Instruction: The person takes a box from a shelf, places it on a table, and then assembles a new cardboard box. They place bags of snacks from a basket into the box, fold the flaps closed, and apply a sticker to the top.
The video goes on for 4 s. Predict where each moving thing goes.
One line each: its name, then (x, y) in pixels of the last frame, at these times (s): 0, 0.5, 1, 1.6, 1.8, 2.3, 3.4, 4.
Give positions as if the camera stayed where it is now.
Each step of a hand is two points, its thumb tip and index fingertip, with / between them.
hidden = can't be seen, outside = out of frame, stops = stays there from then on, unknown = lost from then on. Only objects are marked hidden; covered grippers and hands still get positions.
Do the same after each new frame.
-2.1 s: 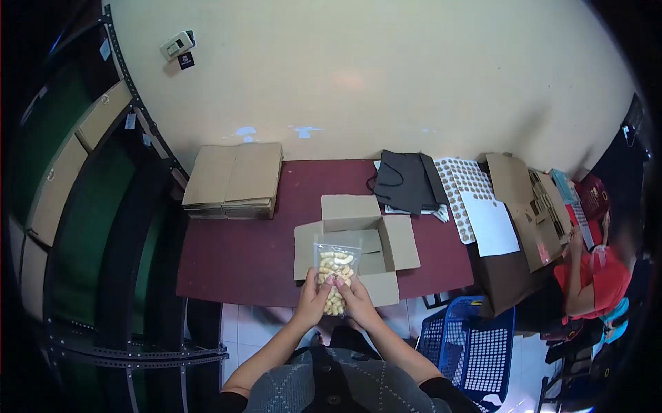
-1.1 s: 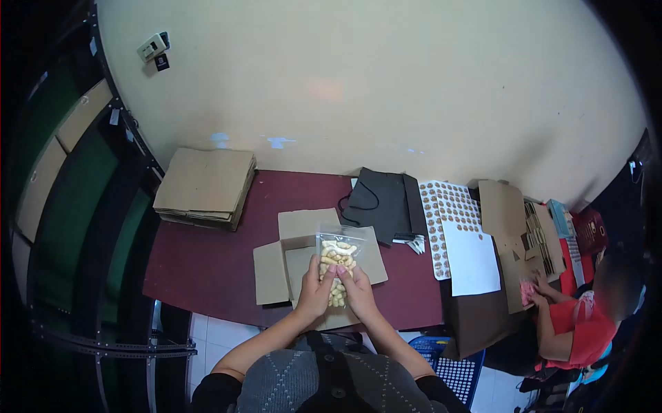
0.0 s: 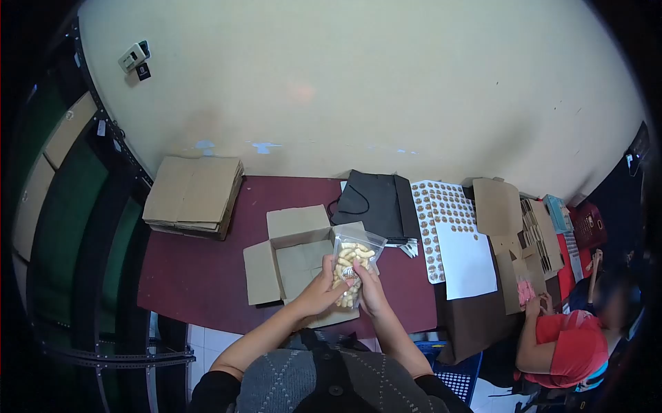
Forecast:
clear zip bag of snacks: (353, 268) (362, 271) (343, 295) (349, 278) (348, 267) (334, 289) (332, 294) (315, 284)
left hand: (351, 281)/(343, 259) (358, 292)/(348, 262) (348, 278)/(343, 265) (331, 267)/(332, 251) (350, 281)/(348, 255) (328, 282)/(330, 274) (321, 292)/(328, 288) (294, 269)/(303, 270)
right hand: (354, 264)/(347, 256) (368, 256)/(364, 252) (357, 266)/(352, 271) (368, 264)/(358, 265) (350, 269)/(349, 253) (340, 276)/(338, 265) (350, 295)/(340, 289) (339, 289)/(336, 284)

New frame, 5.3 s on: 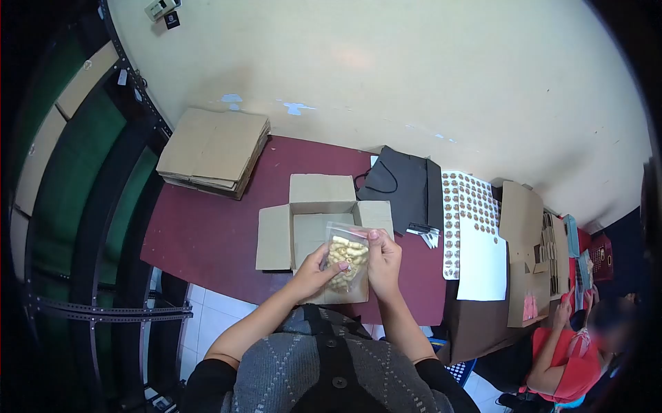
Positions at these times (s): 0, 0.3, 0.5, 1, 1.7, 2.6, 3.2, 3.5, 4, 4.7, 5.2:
clear zip bag of snacks: (345, 258) (334, 245) (334, 244) (339, 247) (371, 253) (295, 237) (290, 231) (295, 235) (290, 235) (290, 236) (283, 227)
left hand: (347, 265)/(344, 241) (331, 244)/(331, 238) (323, 239)/(328, 236) (341, 248)/(337, 229) (352, 252)/(349, 227) unknown
right hand: (369, 234)/(357, 232) (336, 251)/(334, 238) (341, 246)/(336, 237) (350, 240)/(342, 231) (413, 224)/(405, 224) (284, 232)/(309, 218) (275, 231)/(291, 218) (279, 231)/(295, 219) (269, 238)/(287, 215) (270, 240)/(286, 216) (263, 230)/(279, 212)

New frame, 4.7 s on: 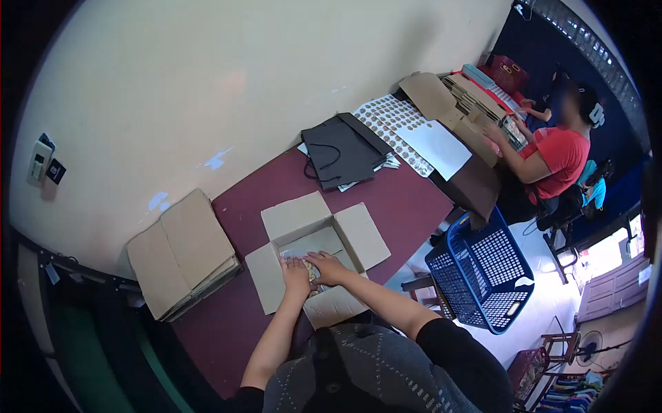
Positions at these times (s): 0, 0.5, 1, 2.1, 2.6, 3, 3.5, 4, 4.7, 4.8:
clear zip bag of snacks: (308, 269) (298, 268) (298, 272) (289, 277) (290, 276) (289, 264) stops
clear zip bag of snacks: hidden hidden hidden hidden hidden hidden hidden (498, 275) (483, 277) (491, 275)
left hand: (315, 289)/(298, 258) (310, 290)/(292, 261) (308, 296)/(287, 269) (284, 302)/(268, 281) (278, 302)/(263, 278) (284, 299)/(271, 276) (362, 258)/(342, 233) (517, 246)/(522, 236) (484, 270)/(483, 272) (494, 267)/(493, 269)
right hand: (314, 285)/(305, 257) (304, 284)/(297, 259) (303, 290)/(298, 262) (280, 290)/(275, 272) (286, 278)/(279, 259) (362, 262)/(363, 243) (464, 263)/(472, 250) (503, 278)/(510, 275) (490, 280)/(490, 283) (495, 279)/(495, 281)

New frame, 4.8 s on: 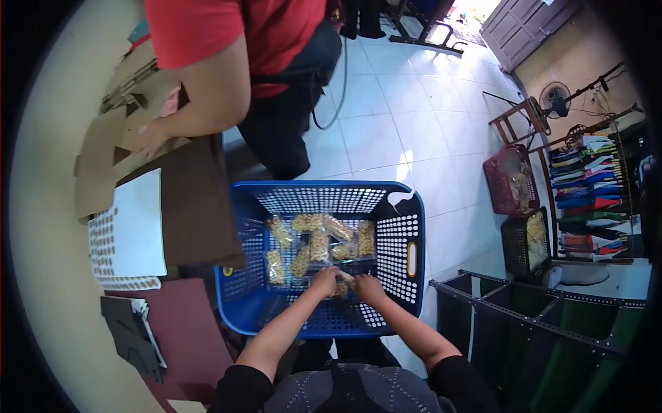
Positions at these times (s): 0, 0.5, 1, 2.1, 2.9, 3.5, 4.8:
clear zip bag of snacks: (344, 277) (226, 384) outside outside outside outside outside
left hand: (333, 280)/(338, 276) (196, 411)/(187, 404) outside outside outside outside outside
right hand: (353, 285)/(358, 279) (230, 399)/(225, 387) outside outside outside outside outside

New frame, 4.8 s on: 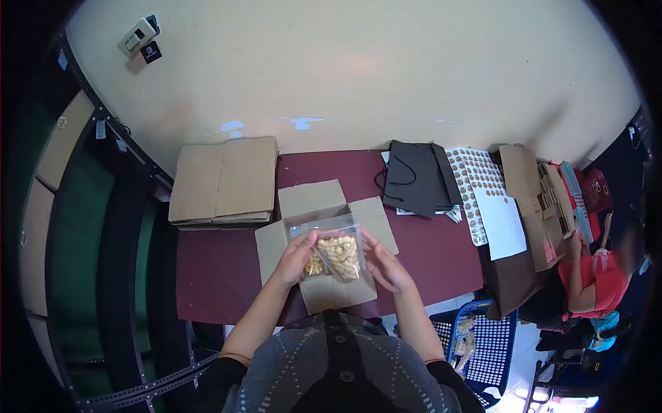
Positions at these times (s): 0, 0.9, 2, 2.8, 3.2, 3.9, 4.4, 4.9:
clear zip bag of snacks: (311, 262) (306, 242) (318, 245) stops
clear zip bag of snacks: (339, 254) (328, 240) (329, 247) stops
clear zip bag of snacks: hidden hidden hidden (492, 373) (481, 373) (560, 346) (502, 278) (438, 253)
left hand: (313, 233)/(336, 234) (317, 268)/(313, 240) (453, 280)/(463, 272) (484, 374)/(486, 373) (480, 371)/(485, 369) (537, 352)/(549, 347) (487, 292)/(485, 263) (421, 244)/(423, 235)
right hand: (375, 244)/(355, 229) (327, 252)/(327, 239) (468, 327)/(476, 318) (469, 378)/(464, 380) (461, 375)/(455, 373) (523, 346)/(520, 339) (494, 289)/(489, 271) (450, 250)/(437, 236)

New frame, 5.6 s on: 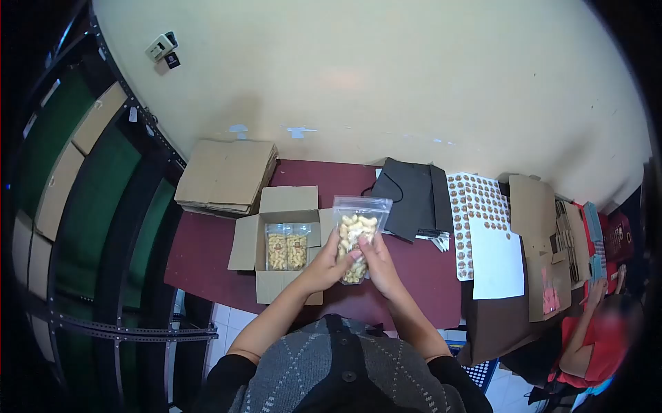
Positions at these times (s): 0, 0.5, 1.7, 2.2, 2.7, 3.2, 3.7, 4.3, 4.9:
clear zip bag of snacks: (357, 240) (362, 240) (352, 257) (336, 263) (295, 232) (308, 243) (319, 245) (316, 243) (321, 238)
left hand: (357, 253)/(351, 224) (363, 261)/(351, 225) (345, 257)/(349, 248) (324, 255)/(332, 253) (268, 242)/(250, 216) (266, 258)/(262, 231) (280, 252)/(280, 223) (293, 263)/(303, 257) (328, 268)/(337, 258)
right hand: (365, 237)/(357, 224) (369, 229)/(367, 222) (355, 241)/(362, 229) (358, 255)/(353, 237) (299, 244)/(304, 216) (305, 251)/(314, 239) (315, 251)/(327, 240) (309, 249)/(324, 240) (336, 263)/(342, 253)

